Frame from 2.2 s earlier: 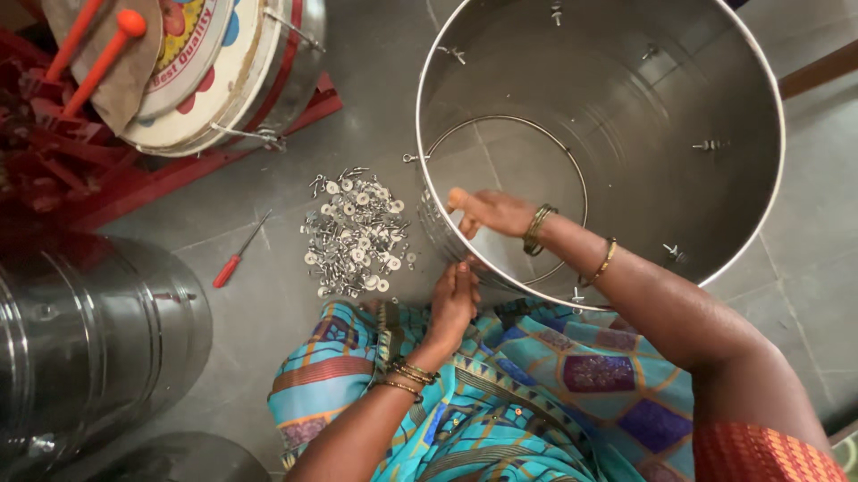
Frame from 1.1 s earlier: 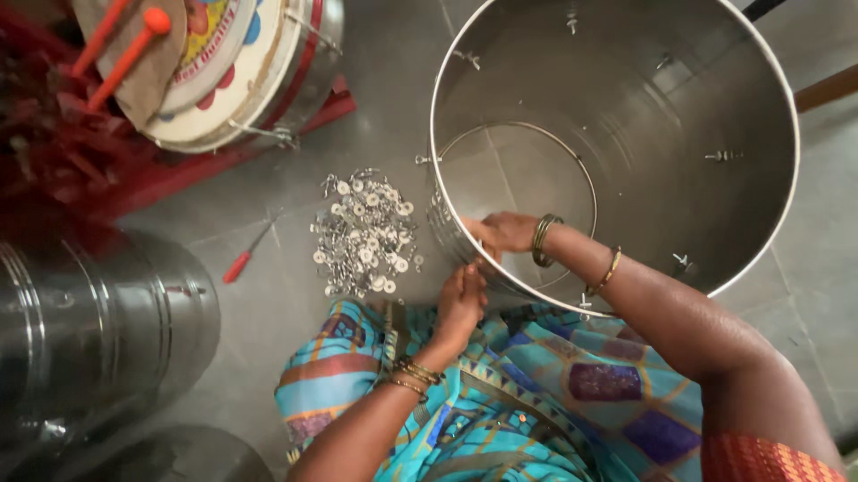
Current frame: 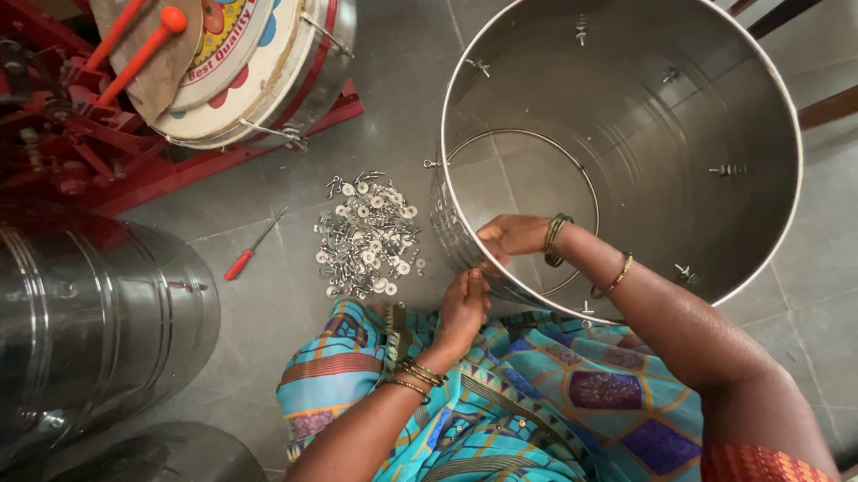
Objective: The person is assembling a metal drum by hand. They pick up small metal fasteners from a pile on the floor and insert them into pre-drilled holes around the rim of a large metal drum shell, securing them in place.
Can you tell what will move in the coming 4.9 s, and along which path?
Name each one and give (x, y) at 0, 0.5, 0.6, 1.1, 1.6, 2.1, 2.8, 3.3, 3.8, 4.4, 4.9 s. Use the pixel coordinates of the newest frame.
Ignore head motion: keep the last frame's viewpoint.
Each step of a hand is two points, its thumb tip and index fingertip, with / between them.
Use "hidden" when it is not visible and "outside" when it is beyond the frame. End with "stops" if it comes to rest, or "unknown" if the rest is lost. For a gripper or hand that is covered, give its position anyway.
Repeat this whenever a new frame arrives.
large steel drum shell: (606, 161) (558, 165) stops
left hand: (476, 270)/(486, 288) (457, 270)/(469, 284) (456, 269)/(468, 284) (453, 268)/(465, 285) (447, 271)/(459, 282) (447, 272)/(460, 286) (446, 271)/(459, 286) (446, 270)/(459, 285) (445, 271)/(458, 287) stops
right hand: (478, 257)/(483, 264) (458, 261)/(460, 268) (459, 265)/(457, 268) (450, 260)/(455, 273) (455, 266)/(449, 266) (458, 269)/(455, 269) (458, 268)/(453, 266) (459, 267)/(452, 265) (451, 263)/(449, 267) (455, 271)/(452, 271) (454, 263)/(451, 267)

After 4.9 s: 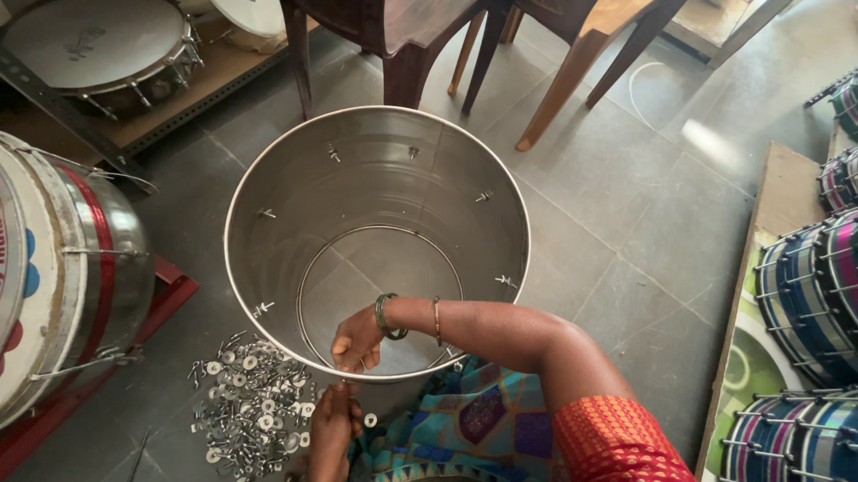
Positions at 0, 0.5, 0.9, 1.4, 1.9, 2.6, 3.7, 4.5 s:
large steel drum shell: (378, 246) (378, 246) (378, 246) (378, 246) (378, 246) (378, 246) (390, 251) (477, 202)
small steel eye bolt: (345, 382) (340, 380) (341, 381) (337, 384) (333, 387) (336, 391) (328, 412) hidden
left hand: (340, 386)/(357, 393) (340, 384)/(355, 393) (341, 383)/(356, 392) (346, 382)/(360, 387) (330, 379)/(343, 387) (347, 374)/(351, 385) (280, 376)/(295, 373) (338, 323)/(346, 328)
right hand: (344, 370)/(346, 374) (340, 373)/(350, 377) (339, 374)/(353, 375) (340, 347)/(340, 350) (468, 270)/(454, 257) (577, 317)/(563, 311) (343, 393)/(357, 381) (609, 216)/(614, 242)

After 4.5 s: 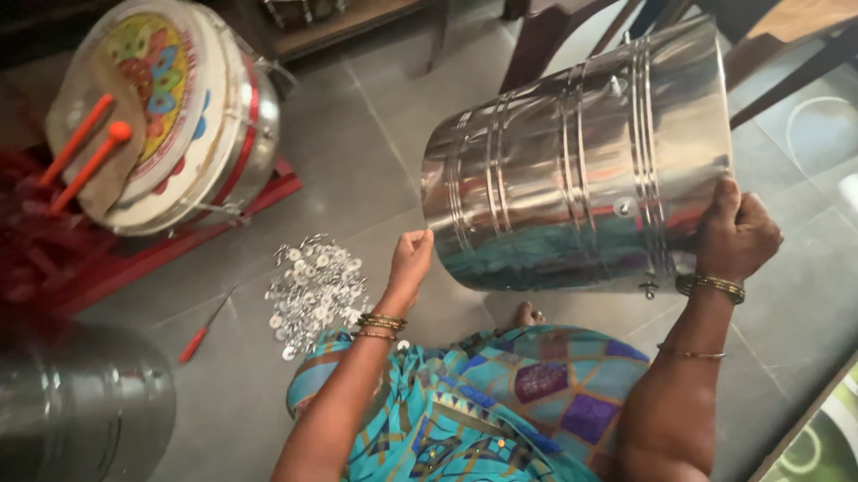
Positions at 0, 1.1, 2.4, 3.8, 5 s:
large steel drum shell: (579, 167) (445, 173) (461, 126) (472, 145) (512, 161)
left hand: (428, 231)/(430, 241) (329, 106)/(345, 146) (574, 167)/(546, 175) (560, 207)/(540, 209) (293, 215)/(279, 211)
right hand: (726, 188)/(720, 219) (610, 192)/(603, 205) (525, 278)/(481, 277) (504, 267)/(474, 280) (414, 350)/(411, 345)

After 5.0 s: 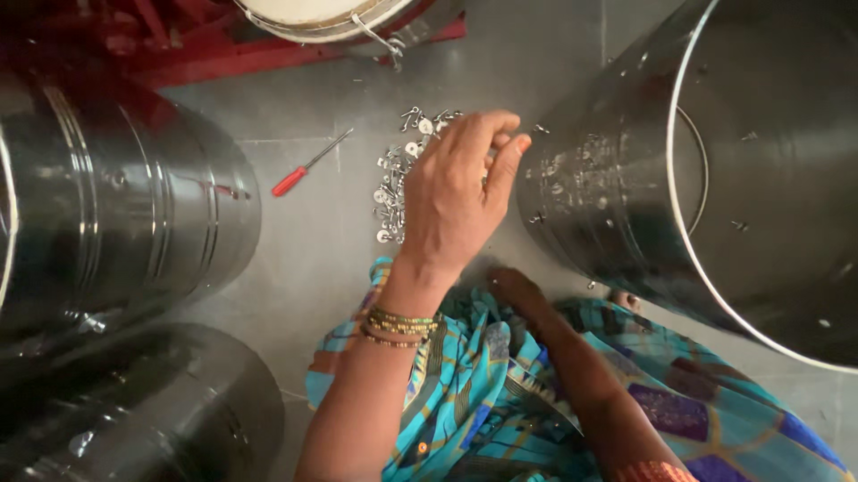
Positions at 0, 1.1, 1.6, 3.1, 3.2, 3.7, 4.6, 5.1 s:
large steel drum shell: (717, 174) (717, 174) (717, 174) (717, 174) (717, 174) (717, 174) (812, 170) (809, 176)
small steel eye bolt: hidden hidden (559, 257) (636, 393) (638, 394) (643, 402) (653, 317) (663, 281)
left hand: (523, 140)/(508, 125) (487, 149)/(477, 128) (548, 249)/(552, 238) (612, 383)/(599, 386) (611, 384)/(598, 388) (611, 385)/(604, 389) (632, 316)/(624, 321) (639, 287)/(631, 293)
right hand: (486, 286)/(483, 277) (468, 211)/(466, 197) (566, 255)/(554, 235) (628, 400)/(630, 366) (627, 403)/(630, 369) (621, 414)/(623, 382) (783, 324)/(805, 320) (775, 331)/(800, 323)

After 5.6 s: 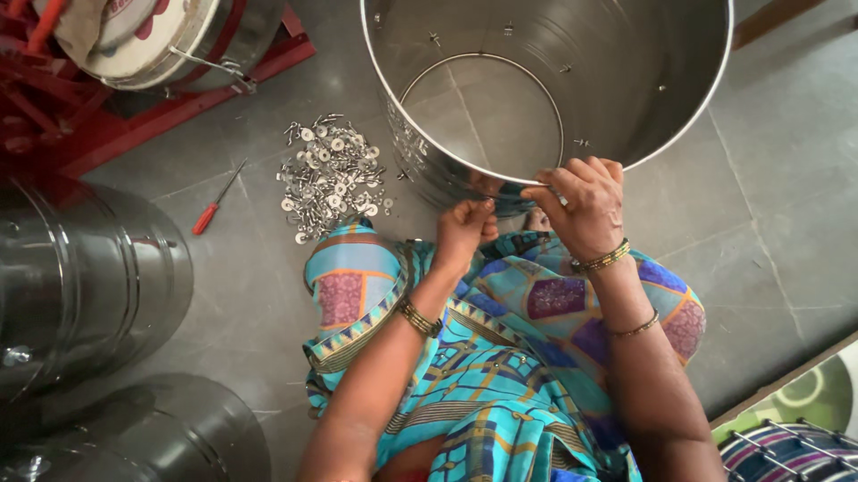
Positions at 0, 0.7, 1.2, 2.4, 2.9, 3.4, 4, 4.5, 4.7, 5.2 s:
large steel drum shell: (534, 78) (538, 80) (525, 52) stops
small steel eye bolt: (492, 199) (491, 204) (453, 206) (453, 206) (453, 206) (492, 217) (490, 214) (486, 204) stops
round metal washer: hidden hidden hidden hidden (381, 225) (523, 111) hidden hidden hidden hidden
left hand: (489, 203)/(490, 213) (476, 198)/(499, 214) (313, 155)/(335, 144) (257, 161)/(281, 151) (241, 118)/(259, 107) (490, 227)/(489, 233) (492, 221)/(494, 229) (482, 211)/(490, 220) stops
right hand: (523, 193)/(540, 179) (520, 191)/(539, 175) (422, 265)/(426, 259) (388, 207)/(390, 206) (382, 229)/(382, 223) (521, 117)/(525, 112) (503, 196)/(506, 185) (481, 193)/(472, 190) (480, 196)/(475, 192) (482, 196)/(479, 195)

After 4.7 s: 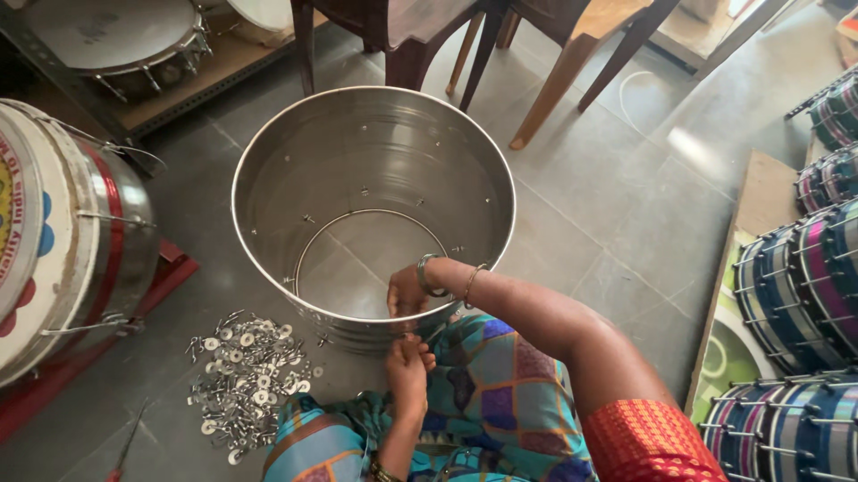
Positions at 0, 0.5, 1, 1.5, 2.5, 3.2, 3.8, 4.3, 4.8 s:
left hand: (410, 337)/(420, 340) (410, 337)/(421, 343) (412, 334)/(417, 341) (412, 334)/(418, 340) (414, 335)/(421, 341) (418, 335)/(424, 340) (422, 340)/(420, 329) (422, 341)/(415, 323) (433, 327)/(435, 330)
right hand: (403, 325)/(399, 323) (405, 325)/(403, 324) (404, 322)/(404, 324) (408, 324)/(404, 323) (407, 323)/(406, 323) (398, 321)/(421, 321) (413, 305)/(412, 308) (416, 294)/(417, 294) (383, 254)/(377, 243)

